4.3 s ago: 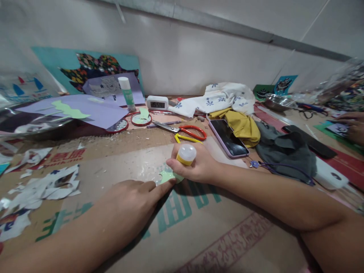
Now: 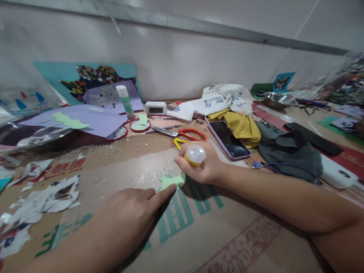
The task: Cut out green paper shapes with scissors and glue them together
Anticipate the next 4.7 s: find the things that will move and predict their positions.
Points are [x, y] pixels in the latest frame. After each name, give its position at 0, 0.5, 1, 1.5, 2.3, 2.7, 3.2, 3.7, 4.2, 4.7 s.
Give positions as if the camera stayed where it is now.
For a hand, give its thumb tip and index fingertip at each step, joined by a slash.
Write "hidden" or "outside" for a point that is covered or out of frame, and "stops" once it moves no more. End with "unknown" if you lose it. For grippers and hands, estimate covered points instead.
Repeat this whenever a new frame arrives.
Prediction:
glue bottle with yellow label: [193, 159] [186, 163] [187, 161] [187, 164] [189, 159] [188, 157] [184, 161] [183, 161] stops
left hand: [152, 204]/[176, 189] [148, 205]/[172, 190] [145, 207]/[173, 189] [153, 204]/[174, 189] [158, 191]/[152, 195] [157, 196]/[162, 195] [163, 196]/[169, 191] [155, 188]/[155, 192] [155, 192]/[164, 186] [157, 193]/[162, 188]
right hand: [174, 160]/[190, 167] [165, 169]/[180, 172] [170, 163]/[186, 169] [165, 171]/[178, 172] [168, 163]/[176, 165] [168, 161]/[177, 160] [163, 169]/[172, 168] [161, 170]/[172, 170] [160, 172]/[172, 171] [159, 173]/[172, 172]

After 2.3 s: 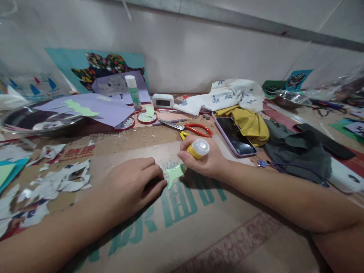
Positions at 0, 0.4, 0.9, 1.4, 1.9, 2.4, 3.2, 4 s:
glue bottle with yellow label: [196, 152] [195, 150] [192, 153] [190, 154] [190, 156] stops
left hand: [164, 181]/[158, 184] [163, 185]/[167, 185] [169, 186]/[174, 182] [161, 178]/[160, 181] [161, 182]/[169, 177] [163, 182]/[167, 179] stops
right hand: [176, 155]/[183, 157] [176, 153]/[184, 153] [172, 160]/[179, 160] [169, 161]/[179, 162] [167, 162]/[178, 163] [167, 163]/[179, 164] [165, 166]/[175, 164] [166, 166]/[179, 165]

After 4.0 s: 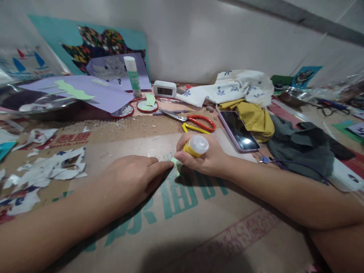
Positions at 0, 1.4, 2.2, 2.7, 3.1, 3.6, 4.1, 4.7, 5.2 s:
right hand: [168, 157]/[181, 157] [168, 164]/[180, 159] [169, 167]/[180, 160] [169, 162]/[179, 158] [170, 164]/[180, 161] [169, 160]/[179, 158] [169, 154]/[182, 155] [169, 152]/[182, 154] [171, 151]/[183, 154]

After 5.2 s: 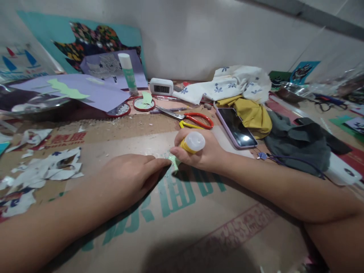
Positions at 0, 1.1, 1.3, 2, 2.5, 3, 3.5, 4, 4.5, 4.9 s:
glue bottle with yellow label: [191, 146] [193, 140] [194, 142] [195, 144] [193, 144] [201, 138] [191, 148] [190, 148] [190, 142] [192, 148]
right hand: [167, 149]/[180, 151] [172, 142]/[186, 146] [172, 146]/[183, 149] [171, 147]/[182, 151] [171, 146]/[184, 151] [175, 144]/[181, 142] [167, 157]/[177, 156] [166, 159]/[177, 157] [167, 150]/[180, 153] [166, 162]/[178, 159]

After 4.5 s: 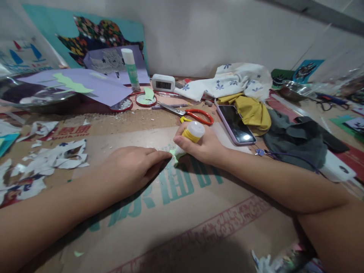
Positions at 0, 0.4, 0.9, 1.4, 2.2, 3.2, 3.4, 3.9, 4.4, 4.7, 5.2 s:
glue bottle with yellow label: [191, 136] [192, 142] [191, 145] [193, 148] [190, 141] [189, 134] [188, 135] [187, 139] [147, 140] [150, 140] [154, 144]
small light green paper cutout: [176, 155] [176, 155] [176, 155] [176, 155] [171, 158] [172, 154] [172, 154] [169, 153] [174, 147] stops
left hand: [165, 163]/[168, 159] [165, 163]/[167, 162] [163, 163]/[167, 163] [164, 163]/[167, 165] [162, 160]/[163, 158] [162, 159]/[167, 157] [161, 156]/[164, 154] [161, 151]/[160, 156] [158, 141]/[156, 144] [163, 145]/[160, 145] [166, 149]/[163, 148]
right hand: [169, 142]/[180, 147] [167, 153]/[179, 152] [169, 156]/[177, 154] [170, 158]/[180, 156] [168, 150]/[180, 148] [170, 142]/[170, 129] [169, 142]/[169, 129] [172, 149]/[159, 129] [200, 131]/[190, 109] [223, 129]/[236, 109] [225, 123]/[236, 110]

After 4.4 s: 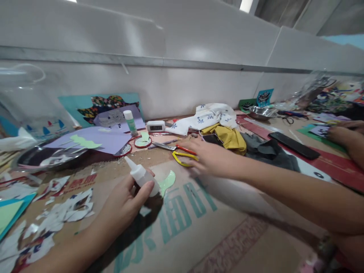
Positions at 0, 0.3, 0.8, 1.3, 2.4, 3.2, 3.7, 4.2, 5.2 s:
glue bottle with yellow label: [144, 180] [146, 180] [150, 182] [151, 184] [154, 187] [184, 165] [186, 162] [182, 163] [180, 167]
left hand: [153, 180]/[152, 182] [157, 183]/[156, 182] [160, 185]/[158, 184] [160, 187]/[158, 185] [157, 194]/[163, 200] [155, 186]/[153, 186] [156, 190]/[157, 190] [152, 188]/[156, 191] [154, 195]/[161, 197]
right hand: [188, 163]/[176, 147] [209, 156]/[216, 137] [210, 150]/[216, 137] [225, 146]/[220, 146] [149, 221]/[135, 195] [165, 171]/[164, 166] [166, 170]/[166, 169] [168, 166]/[170, 169] [163, 177]/[169, 174]

